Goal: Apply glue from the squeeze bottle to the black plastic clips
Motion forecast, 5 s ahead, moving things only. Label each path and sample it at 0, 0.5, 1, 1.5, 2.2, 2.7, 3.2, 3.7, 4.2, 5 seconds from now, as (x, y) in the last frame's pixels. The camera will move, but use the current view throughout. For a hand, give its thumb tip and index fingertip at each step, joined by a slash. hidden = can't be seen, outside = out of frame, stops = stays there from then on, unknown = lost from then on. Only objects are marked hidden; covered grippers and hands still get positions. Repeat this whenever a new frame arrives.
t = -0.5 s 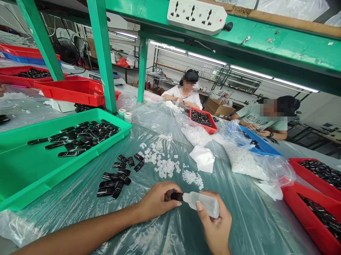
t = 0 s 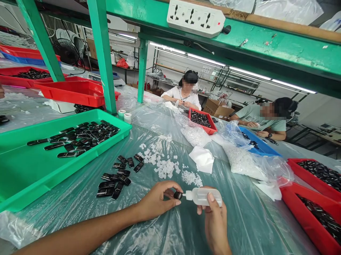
translucent glue squeeze bottle: (205, 197) (209, 191) (206, 192) (200, 192) (201, 196) (203, 199) (210, 187) (219, 188) (219, 193) (219, 193)
black plastic clip: (177, 196) (178, 195) (175, 196) (175, 193) (175, 195) (175, 194) (176, 193) (177, 196) (177, 197) (178, 204)
pink-handled needle tool: hidden hidden hidden hidden hidden hidden hidden (211, 215) (211, 215) (212, 204)
left hand: (181, 202)/(184, 195) (182, 201)/(185, 197) (183, 205)/(182, 195) (180, 201)/(179, 194) (182, 203)/(177, 197) (181, 202)/(179, 196) (181, 201)/(182, 193) (181, 203)/(183, 197) (182, 204)/(183, 197) (183, 212)/(186, 206)
right hand: (209, 192)/(201, 191) (215, 187)/(208, 189) (212, 187)/(206, 191) (206, 186)/(201, 192) (202, 192)/(199, 190) (204, 195)/(202, 192) (215, 187)/(207, 184) (214, 187)/(219, 181) (210, 206)/(221, 218) (214, 204)/(212, 203)

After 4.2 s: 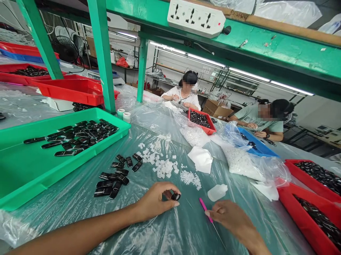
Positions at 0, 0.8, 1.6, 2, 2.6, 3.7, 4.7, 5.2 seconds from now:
black plastic clip: (175, 197) (176, 203) (176, 203) (176, 200) (176, 201) (176, 217) (179, 201) (178, 199)
pink-handled needle tool: (208, 215) (210, 204) (200, 212) (200, 224) (204, 226) (200, 229) hidden hidden
small white plastic piece: hidden hidden hidden hidden hidden hidden (186, 187) (183, 194)
left hand: (180, 204)/(182, 197) (181, 212)/(184, 206) (180, 210)/(184, 206) (181, 207)/(183, 201) (180, 207)/(184, 202) (179, 229)/(187, 222) (183, 212)/(187, 210) (182, 206)/(182, 214)
right hand: (208, 206)/(218, 217) (212, 204)/(210, 203) (202, 213)/(202, 210) (201, 220)/(198, 216) (206, 222)/(204, 219) (180, 186)/(175, 187) (188, 189)/(185, 184) (186, 197)/(183, 189)

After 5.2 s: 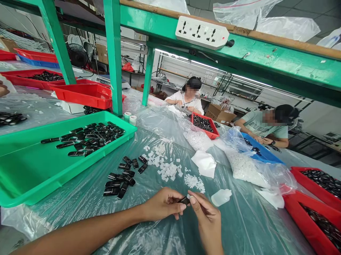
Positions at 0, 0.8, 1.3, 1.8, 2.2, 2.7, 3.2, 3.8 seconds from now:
black plastic clip: (184, 200) (181, 196) (180, 191) (180, 194) (182, 198) (181, 203) (181, 206) (183, 202)
pink-handled needle tool: hidden hidden (196, 202) (200, 209) (205, 219) (208, 228) hidden hidden
small white plastic piece: (189, 196) (185, 196) (184, 190) (185, 192) hidden hidden hidden hidden
small white plastic piece: hidden hidden hidden hidden (189, 201) (189, 208) (188, 211) (189, 203)
left hand: (189, 208)/(187, 216) (186, 200)/(179, 213) (186, 194)/(183, 205) (186, 197)/(187, 206) (187, 201)/(191, 210) (188, 205)/(191, 218) (188, 211)/(192, 224) (189, 207)/(188, 217)
right hand: (191, 199)/(188, 191) (187, 205)/(184, 191) (196, 189)/(191, 186) (193, 186)/(191, 186) (194, 199)/(192, 203) (194, 204)/(191, 209) (191, 209)/(187, 208) (195, 202)/(189, 197)

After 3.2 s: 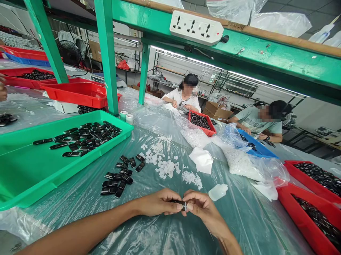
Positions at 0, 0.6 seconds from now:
small white plastic piece: (185, 207) (186, 199)
left hand: (185, 207)/(189, 219) (186, 203)/(185, 212)
right hand: (188, 205)/(184, 204) (192, 198)/(186, 193)

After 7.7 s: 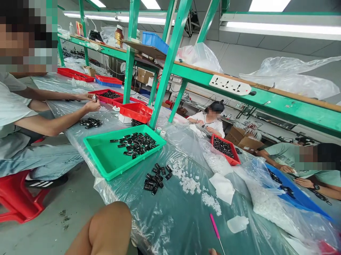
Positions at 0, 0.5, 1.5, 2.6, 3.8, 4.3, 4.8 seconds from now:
translucent glue squeeze bottle: (238, 224) (238, 224) (238, 224) (239, 220) (219, 211) (221, 215) (222, 216)
black plastic clip: hidden hidden (169, 161) (195, 185) (201, 202) stops

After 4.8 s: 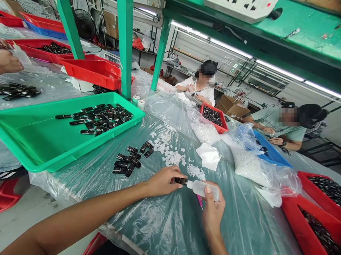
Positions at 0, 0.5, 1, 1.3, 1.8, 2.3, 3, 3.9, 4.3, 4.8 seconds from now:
left hand: (183, 187)/(190, 179) (183, 187)/(190, 179) (183, 191)/(184, 185) (184, 189)/(189, 185) (184, 189)/(188, 182) (184, 189)/(188, 183) (185, 189)/(189, 184) (184, 189)/(189, 186) (184, 190)/(184, 185) (181, 189)/(184, 186)
right hand: (206, 186)/(203, 185) (206, 186)/(203, 184) (203, 189)/(202, 186) (205, 188)/(204, 186) (205, 187)/(203, 185) (205, 187)/(204, 185) (205, 189)/(204, 186) (202, 190)/(202, 188) (202, 191)/(203, 187) (199, 194)/(201, 190)

